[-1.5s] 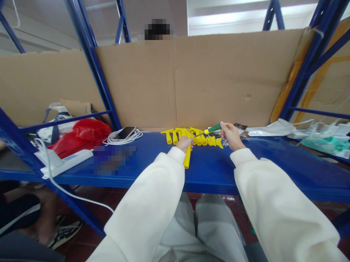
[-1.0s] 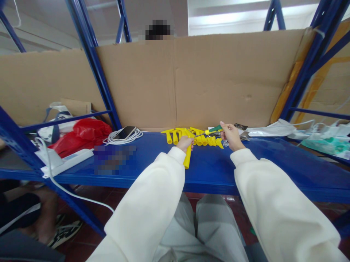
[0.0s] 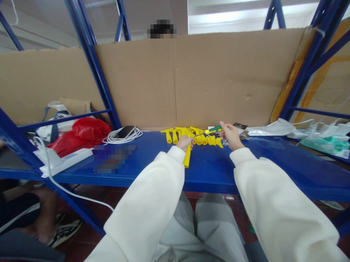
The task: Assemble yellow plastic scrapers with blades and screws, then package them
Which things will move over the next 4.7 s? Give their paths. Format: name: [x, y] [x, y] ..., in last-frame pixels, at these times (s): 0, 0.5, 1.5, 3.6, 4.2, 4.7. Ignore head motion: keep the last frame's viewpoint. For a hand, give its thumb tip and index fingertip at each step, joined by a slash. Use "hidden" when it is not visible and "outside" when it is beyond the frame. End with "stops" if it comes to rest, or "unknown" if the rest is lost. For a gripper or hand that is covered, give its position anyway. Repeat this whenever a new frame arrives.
yellow plastic scraper: [188, 154] [188, 153] [187, 153] [202, 138] stops
green and yellow screwdriver: [211, 130] [211, 131] [209, 138] [204, 146] stops
left hand: [194, 140]/[193, 138] [195, 140]/[194, 139] [193, 137]/[192, 138] [198, 145]/[205, 140] stops
right hand: [218, 118]/[221, 127] [218, 120]/[222, 127] [214, 130]/[215, 133] [226, 144]/[223, 145] [211, 138]/[211, 139] [206, 142]/[207, 142]

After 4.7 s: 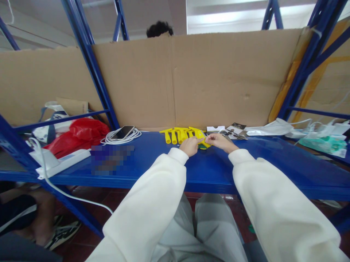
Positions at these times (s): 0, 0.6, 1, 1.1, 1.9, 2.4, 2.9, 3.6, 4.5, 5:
yellow plastic scraper: [201, 138] [200, 137] [200, 135] [200, 135] [201, 136] [201, 137] [193, 144] stops
left hand: [195, 144]/[204, 139] [195, 143]/[202, 138] [195, 142]/[201, 136] [195, 142]/[201, 136] [196, 145]/[205, 135] [195, 146]/[205, 137] [198, 140]/[196, 125] [202, 145]/[201, 130] stops
right hand: [205, 142]/[206, 142] [204, 141]/[206, 141] [203, 138]/[206, 136] [202, 138]/[205, 135] [205, 135]/[207, 134] [208, 136]/[205, 135] [225, 140]/[222, 140] [228, 139]/[230, 140] [229, 143]/[227, 144] [228, 143]/[227, 144]

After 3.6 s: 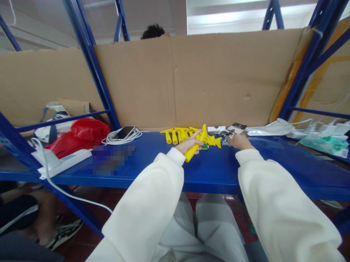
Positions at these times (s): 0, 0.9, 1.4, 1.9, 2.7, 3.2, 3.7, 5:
right hand: [229, 139]/[231, 140] [230, 143]/[228, 144] [229, 143]/[228, 144] [228, 141]/[228, 142] [231, 144]/[227, 145] [229, 144]/[225, 144] [230, 142]/[227, 145] [226, 139]/[223, 140]

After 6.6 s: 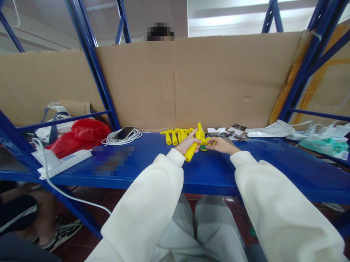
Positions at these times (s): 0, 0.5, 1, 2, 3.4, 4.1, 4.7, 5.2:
green and yellow screwdriver: [203, 148] [204, 141] [217, 133] [218, 129] stops
right hand: [204, 146]/[206, 144] [205, 141]/[206, 140] [222, 123]/[221, 126] [229, 123]/[231, 127] [228, 123]/[230, 126] [226, 121]/[226, 128] [230, 115]/[227, 126] [229, 115]/[224, 126]

